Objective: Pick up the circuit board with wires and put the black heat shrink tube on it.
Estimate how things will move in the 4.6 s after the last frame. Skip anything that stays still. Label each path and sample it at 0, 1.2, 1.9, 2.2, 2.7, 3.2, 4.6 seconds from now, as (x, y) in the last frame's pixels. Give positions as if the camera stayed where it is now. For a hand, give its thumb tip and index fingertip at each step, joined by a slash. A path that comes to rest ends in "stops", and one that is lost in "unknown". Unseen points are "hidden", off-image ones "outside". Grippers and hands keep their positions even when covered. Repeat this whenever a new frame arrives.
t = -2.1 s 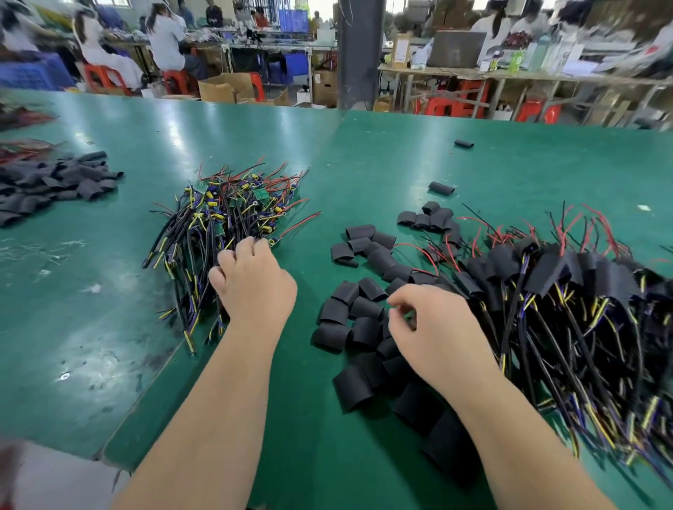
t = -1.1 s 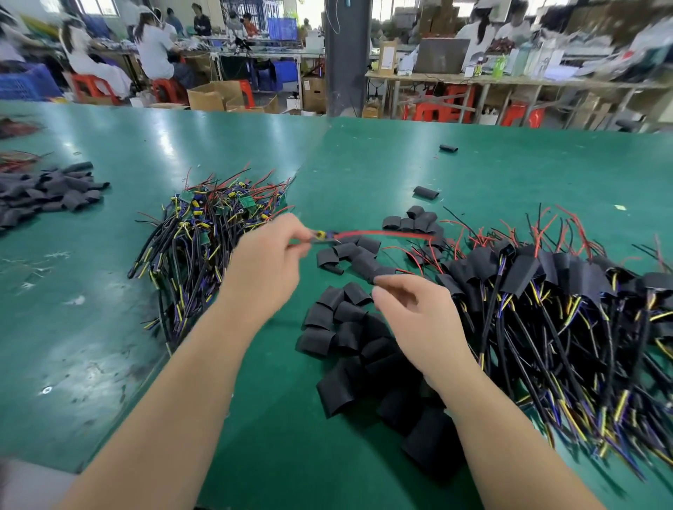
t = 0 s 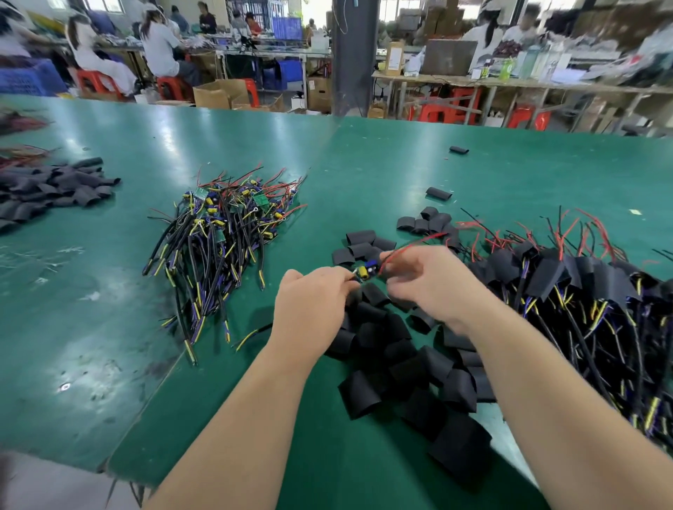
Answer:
circuit board with wires: (367, 270) (340, 255) (353, 263) (363, 268) (376, 274) (377, 272) (494, 272)
black heat shrink tube: hidden (415, 263) (498, 230) (505, 232) (414, 260) (406, 265) (493, 263)
left hand: (355, 272)/(349, 278) (319, 263)/(324, 268) (333, 271)/(336, 273) (342, 274)/(344, 278) (357, 278)/(356, 284) (358, 276)/(357, 282) (280, 288)/(267, 268)
right hand: (390, 289)/(378, 260) (405, 284)/(425, 285) (511, 228)/(509, 232) (511, 229)/(521, 238) (409, 263)/(411, 247) (411, 263)/(406, 264) (476, 256)/(468, 240)

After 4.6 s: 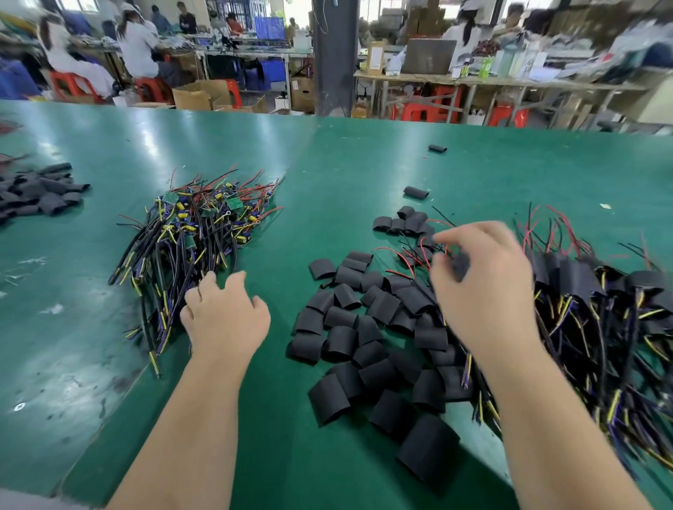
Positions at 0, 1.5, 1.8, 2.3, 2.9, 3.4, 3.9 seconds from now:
circuit board with wires: hidden hidden hidden (354, 271) (349, 286) (356, 266) (340, 257)
left hand: (251, 294)/(239, 273) (197, 256)/(192, 233) (205, 242)/(191, 235) (264, 285)/(296, 280) (331, 268)/(337, 293) (340, 275)/(348, 250) (319, 261)/(327, 262)
right hand: (443, 256)/(435, 240) (362, 299)/(352, 300) (366, 298)/(354, 297) (381, 268)/(366, 240) (362, 289)/(362, 274) (412, 257)/(412, 235) (399, 265)/(402, 236)

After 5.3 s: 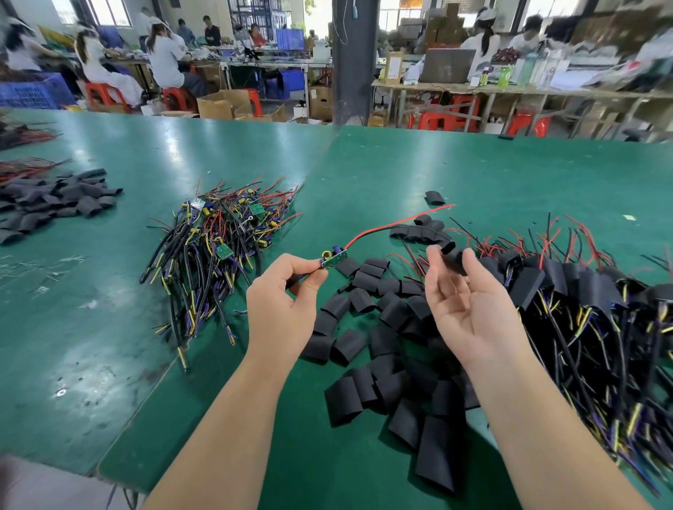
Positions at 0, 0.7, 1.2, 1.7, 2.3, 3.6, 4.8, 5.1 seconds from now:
circuit board with wires: (333, 257) (350, 270) (361, 278) (369, 278) (370, 283) (373, 292) (368, 288) (454, 241)
black heat shrink tube: (456, 260) (482, 244) (464, 241) (396, 270) (388, 279) (382, 285) (370, 285) (461, 232)
left hand: (320, 268)/(324, 267) (338, 279)/(341, 277) (345, 287)/(350, 285) (352, 287)/(357, 281) (347, 282)/(357, 291) (367, 302)/(363, 297) (361, 293)/(356, 290) (316, 260)/(328, 263)
right hand: (458, 253)/(446, 255) (493, 236)/(472, 238) (473, 238)/(465, 241) (397, 269)/(409, 264) (389, 268)/(379, 277) (397, 273)/(384, 277) (379, 288)/(363, 271) (463, 236)/(465, 233)

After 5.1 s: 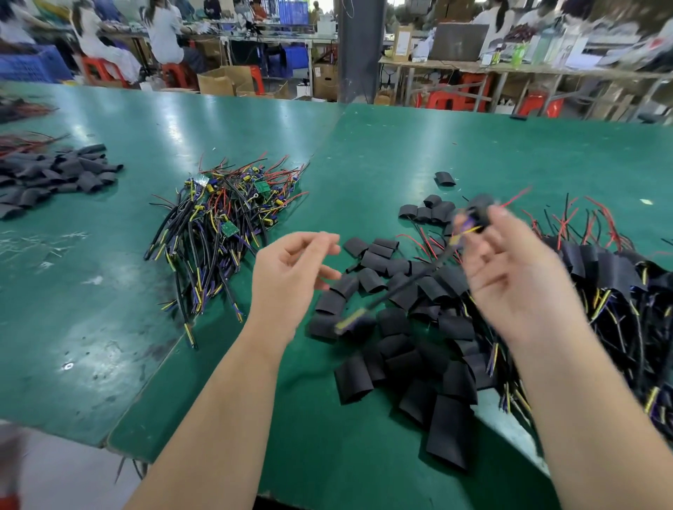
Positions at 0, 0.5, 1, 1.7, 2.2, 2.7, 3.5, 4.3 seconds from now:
circuit board with wires: hidden hidden (321, 205) (405, 257) (374, 253) (356, 251) (356, 245) (369, 256)
black heat shrink tube: hidden hidden hidden hidden hidden hidden (463, 207) (531, 226)
left hand: (327, 237)/(339, 240) (280, 266)/(262, 259) (310, 255)/(315, 232) (382, 249)/(392, 262) (329, 270)/(347, 269) (312, 272)/(331, 274) (315, 261)/(333, 267) (327, 268)/(344, 276)
right hand: (482, 213)/(484, 210) (550, 226)/(551, 208) (448, 251)/(446, 235) (420, 251)/(424, 252) (481, 258)/(459, 242) (451, 236)/(437, 228) (463, 218)/(448, 183) (538, 224)/(539, 229)

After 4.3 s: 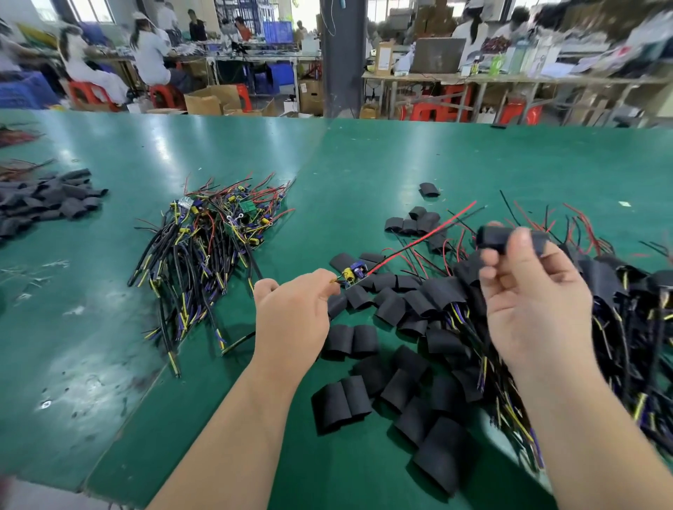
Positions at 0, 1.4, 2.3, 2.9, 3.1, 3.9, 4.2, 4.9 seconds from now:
circuit board with wires: (354, 273) (380, 285) (391, 285) (380, 287) (379, 291) (418, 263) (524, 223) hidden
black heat shrink tube: (509, 240) (419, 276) (406, 280) (392, 285) (390, 288) (424, 258) (519, 216) hidden
left hand: (312, 287)/(330, 295) (337, 291)/(350, 303) (363, 285)/(362, 313) (366, 283)/(367, 312) (365, 294)/(372, 312) (346, 277)/(348, 257) (285, 300)/(278, 277) (322, 297)/(341, 284)
right hand: (515, 238)/(517, 242) (417, 283)/(419, 259) (406, 285)/(401, 271) (411, 270)/(365, 276) (406, 271)/(361, 273) (426, 266)/(438, 257) (520, 204)/(525, 209) (412, 266)/(406, 234)

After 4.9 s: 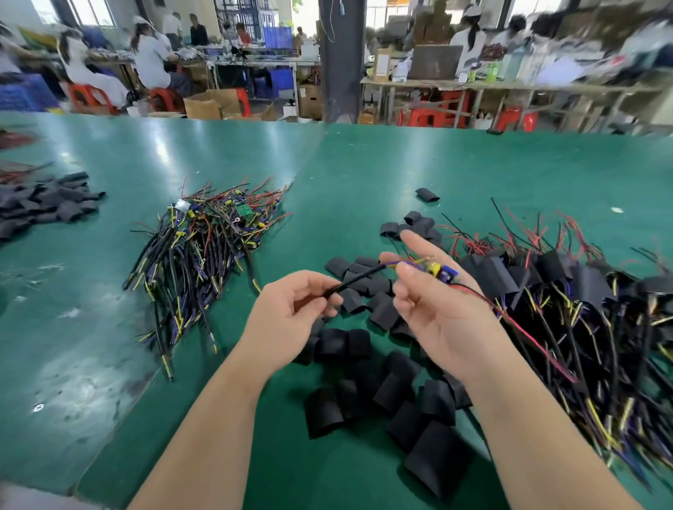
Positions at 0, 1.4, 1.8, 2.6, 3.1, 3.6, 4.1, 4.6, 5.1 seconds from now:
circuit board with wires: (441, 272) (362, 300) (338, 281) (356, 283) (359, 287) (381, 290) (384, 288) (390, 295) (386, 303)
black heat shrink tube: hidden hidden (431, 406) (519, 246) (524, 245) (427, 276) (424, 282) (405, 294) (397, 307)
left hand: (316, 301)/(335, 289) (337, 294)/(338, 302) (314, 282)/(317, 287) (324, 283)/(334, 288) (329, 287)/(334, 291) (351, 284)/(352, 292) (356, 286)/(357, 292) (363, 289)/(363, 298) (367, 287)/(372, 294)
right hand: (404, 271)/(398, 239) (430, 454)/(402, 410) (403, 420)/(384, 377) (533, 253)/(518, 249) (547, 247)/(513, 244) (440, 277)/(441, 279) (422, 284)/(426, 267) (407, 296)/(405, 280) (399, 313)/(394, 292)

